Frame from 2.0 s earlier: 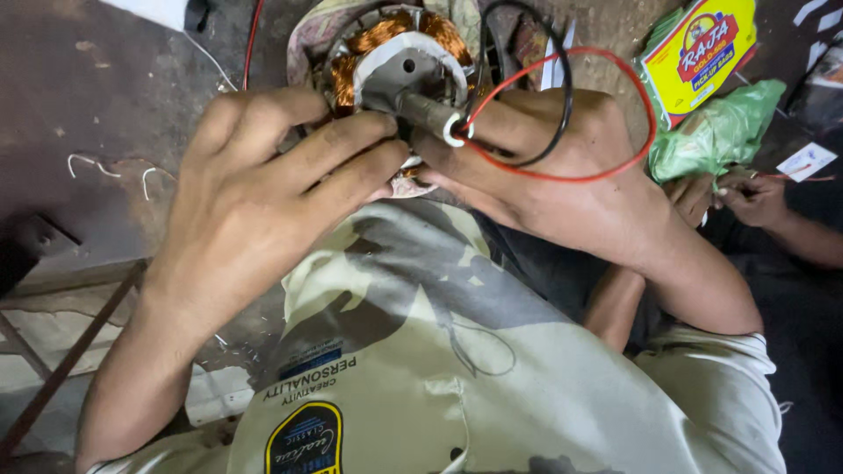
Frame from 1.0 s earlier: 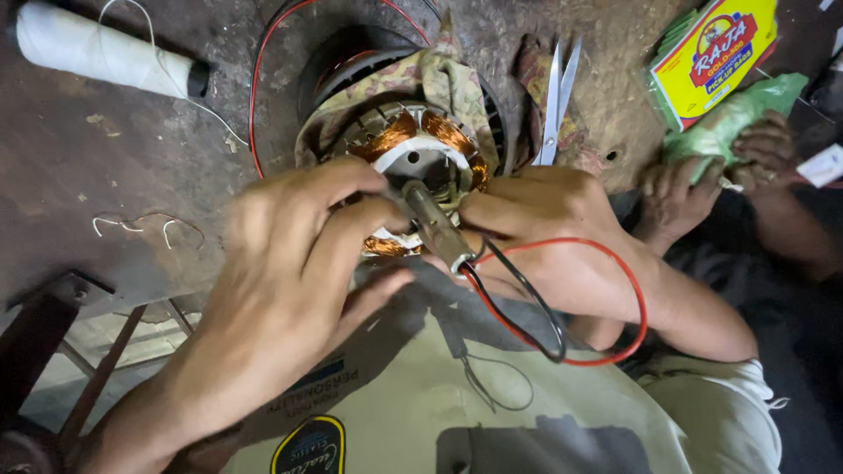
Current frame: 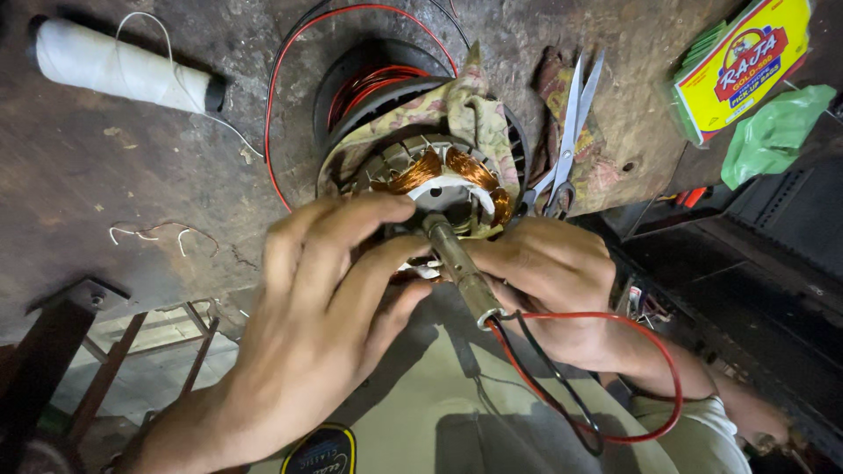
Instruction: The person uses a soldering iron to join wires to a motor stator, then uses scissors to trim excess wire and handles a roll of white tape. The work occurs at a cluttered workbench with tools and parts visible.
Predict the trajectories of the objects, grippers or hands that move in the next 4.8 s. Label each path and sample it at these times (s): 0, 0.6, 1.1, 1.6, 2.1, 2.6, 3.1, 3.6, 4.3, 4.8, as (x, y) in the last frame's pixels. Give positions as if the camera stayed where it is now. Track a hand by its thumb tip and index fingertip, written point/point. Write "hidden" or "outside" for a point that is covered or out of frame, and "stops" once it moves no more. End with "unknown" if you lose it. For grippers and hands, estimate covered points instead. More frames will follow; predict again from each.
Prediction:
copper-wound motor stator with shaft and leads: (433, 209) (437, 211) (436, 211) (437, 216) (428, 191) (391, 169) (399, 209) (426, 196) stops
black spool of red wire: (389, 92) (389, 92) (389, 92) (389, 92) (408, 132) (349, 143) (330, 189) stops
patterned cloth rag: (445, 113) (445, 113) (445, 113) (445, 113) (444, 120) (370, 103) (409, 185) stops
left hand: (421, 293)/(421, 241) (415, 295)/(421, 259) (393, 313)/(418, 284) (374, 312)/(346, 209) (323, 185)/(369, 108) (266, 232)/(283, 142) (424, 298)/(410, 301) (405, 289)/(384, 286) (279, 192)/(286, 164) (247, 295)/(249, 279)
right hand: (473, 277)/(466, 247) (473, 300)/(458, 273) (462, 296)/(473, 271) (598, 241)/(586, 188) (531, 195)/(523, 140) (506, 140)/(480, 81) (455, 253)/(471, 235) (509, 248)/(505, 192) (436, 217)/(435, 198) (255, 196)/(256, 165)

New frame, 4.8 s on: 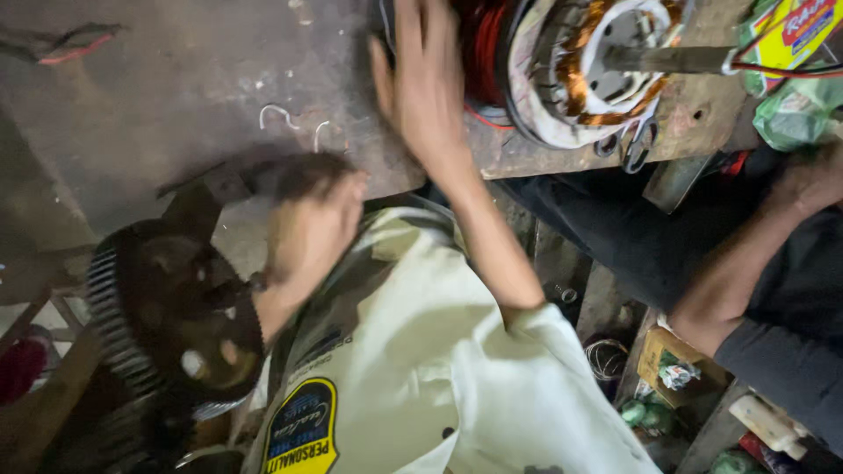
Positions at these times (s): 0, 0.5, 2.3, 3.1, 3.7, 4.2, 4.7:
white thread spool: hidden hidden hidden (774, 326) (455, 137) (392, 67) outside
black-handled scissors: (635, 138) (635, 138) (635, 138) (635, 138) (635, 138) (635, 138) (696, 93)
length of white thread: hidden hidden (306, 274) (379, 409) (458, 245) (398, 224) (404, 175)
left hand: (354, 190)/(356, 176) (318, 157)/(302, 121) unknown

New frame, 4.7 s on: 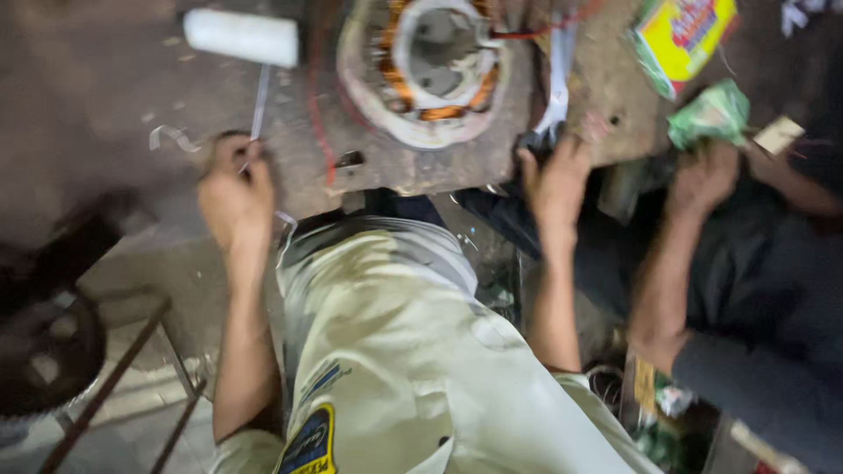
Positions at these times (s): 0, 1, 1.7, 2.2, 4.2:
black-handled scissors: (553, 99) (540, 220) (161, 201) (175, 212) hidden
length of white thread: (279, 217) (244, 155) (202, 136) (208, 174) (281, 232)
left hand: (251, 146)/(247, 142) (244, 139)/(239, 133) (198, 148)/(193, 136) (214, 198)/(208, 185) (253, 242)/(242, 232)
right hand: (521, 151)/(554, 132) (567, 264)/(550, 209) (296, 154)/(268, 133) (297, 195)/(264, 124) unknown

